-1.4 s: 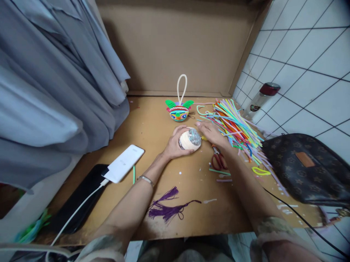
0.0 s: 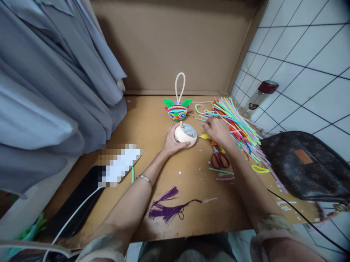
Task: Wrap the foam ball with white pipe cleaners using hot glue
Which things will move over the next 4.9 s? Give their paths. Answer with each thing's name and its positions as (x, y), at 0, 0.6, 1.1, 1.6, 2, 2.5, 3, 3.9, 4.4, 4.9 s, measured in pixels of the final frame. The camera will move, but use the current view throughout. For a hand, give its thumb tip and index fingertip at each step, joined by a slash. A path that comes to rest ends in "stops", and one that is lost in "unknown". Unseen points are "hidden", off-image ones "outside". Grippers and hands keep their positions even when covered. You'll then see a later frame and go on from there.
yellow hot glue gun: (208, 138) (210, 136) (209, 116) (202, 117) (202, 117) (203, 118) stops
right hand: (202, 124)/(205, 128) (212, 139)/(215, 132) (209, 122)/(214, 118) (204, 123)/(210, 121) (205, 124)/(210, 122) (206, 124)/(210, 123) (205, 124)/(210, 122) (206, 124)/(211, 122) (208, 126)/(212, 125) (208, 126)/(212, 126)

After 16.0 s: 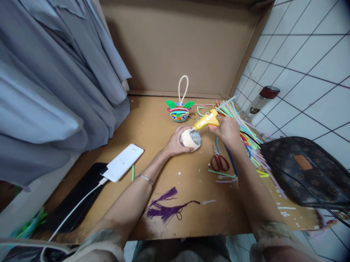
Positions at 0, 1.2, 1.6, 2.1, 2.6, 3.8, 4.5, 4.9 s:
yellow hot glue gun: (207, 120) (208, 121) (210, 128) (209, 137) hidden hidden hidden hidden
right hand: (210, 127)/(215, 125) (211, 126)/(216, 125) (210, 132)/(216, 130) (204, 124)/(206, 123) (197, 130)/(195, 132) (196, 131)/(193, 132) (194, 134)/(190, 135) (195, 135)/(190, 136)

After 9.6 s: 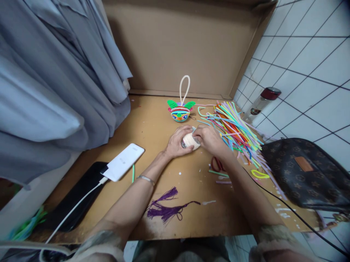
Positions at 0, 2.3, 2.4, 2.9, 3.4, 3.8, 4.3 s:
foam ball partly wrapped in white pipe cleaner: (190, 140) (183, 133) (184, 133) (188, 137) stops
yellow hot glue gun: hidden (218, 124) (221, 116) (212, 118) (208, 120) stops
left hand: (194, 147)/(193, 132) (189, 139)/(178, 124) (190, 140)/(180, 125) (193, 147)/(187, 128) stops
right hand: (197, 137)/(193, 139) (216, 128)/(225, 125) (218, 123)/(227, 119) (211, 124)/(217, 122) (207, 125)/(214, 123) (206, 126)/(213, 125) (206, 127)/(213, 127)

